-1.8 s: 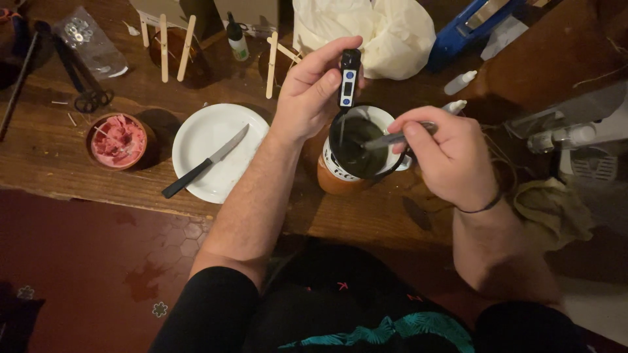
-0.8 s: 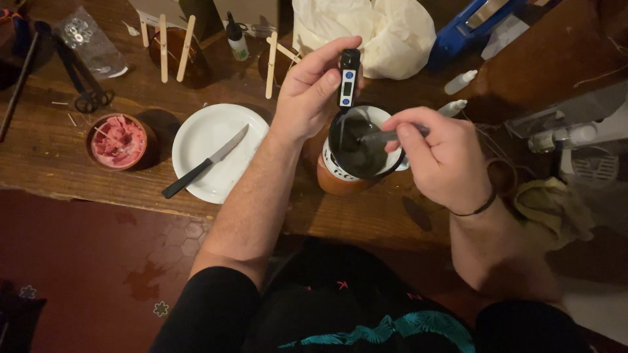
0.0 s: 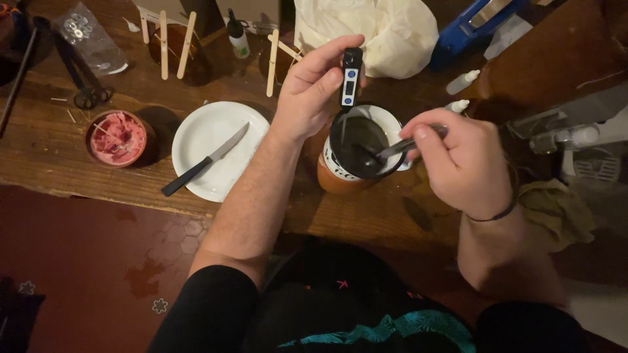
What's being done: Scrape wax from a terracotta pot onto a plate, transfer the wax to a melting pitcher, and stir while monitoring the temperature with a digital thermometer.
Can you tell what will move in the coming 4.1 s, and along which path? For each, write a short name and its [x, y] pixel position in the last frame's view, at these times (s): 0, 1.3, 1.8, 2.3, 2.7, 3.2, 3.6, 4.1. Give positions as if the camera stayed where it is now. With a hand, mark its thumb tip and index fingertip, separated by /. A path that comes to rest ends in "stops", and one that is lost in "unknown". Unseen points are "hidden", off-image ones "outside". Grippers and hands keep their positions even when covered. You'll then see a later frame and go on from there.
metal spoon: [399, 148] [390, 133] [406, 140] [398, 162] [405, 137] [396, 164] [405, 138] [395, 163]
right hand: [420, 127]/[403, 133] [411, 125]/[393, 129] [427, 128]/[411, 132] [414, 146]/[397, 154] [428, 128]/[412, 130] [411, 149]/[395, 156] [428, 128]/[410, 130] [410, 150]/[394, 155]

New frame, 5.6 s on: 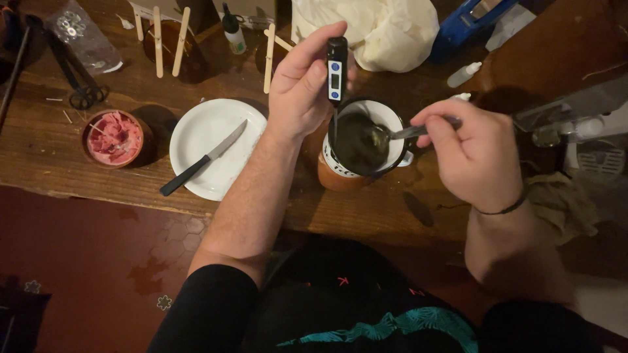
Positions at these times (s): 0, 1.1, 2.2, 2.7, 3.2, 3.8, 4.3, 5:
digital probe thermometer: [336, 82] [349, 73] [369, 80] [393, 103] stops
metal spoon: [410, 132] [418, 133] [412, 154] stops
yellowish cloth rag: [560, 206] [560, 206] [560, 206] [548, 228] [497, 296] [520, 337] [521, 343] hidden
left hand: [321, 70]/[341, 26] [337, 58]/[348, 16] [355, 69]/[369, 39] [285, 101]/[290, 67] outside/[523, 293] [500, 323]/[509, 287] outside/[494, 345] [301, 316]/[311, 306]
right hand: [433, 116]/[415, 122] [444, 122]/[429, 122] [429, 195]/[443, 173] [549, 228]/[549, 236] [558, 312]/[566, 313] [500, 318]/[535, 291] [491, 317]/[517, 289] unknown

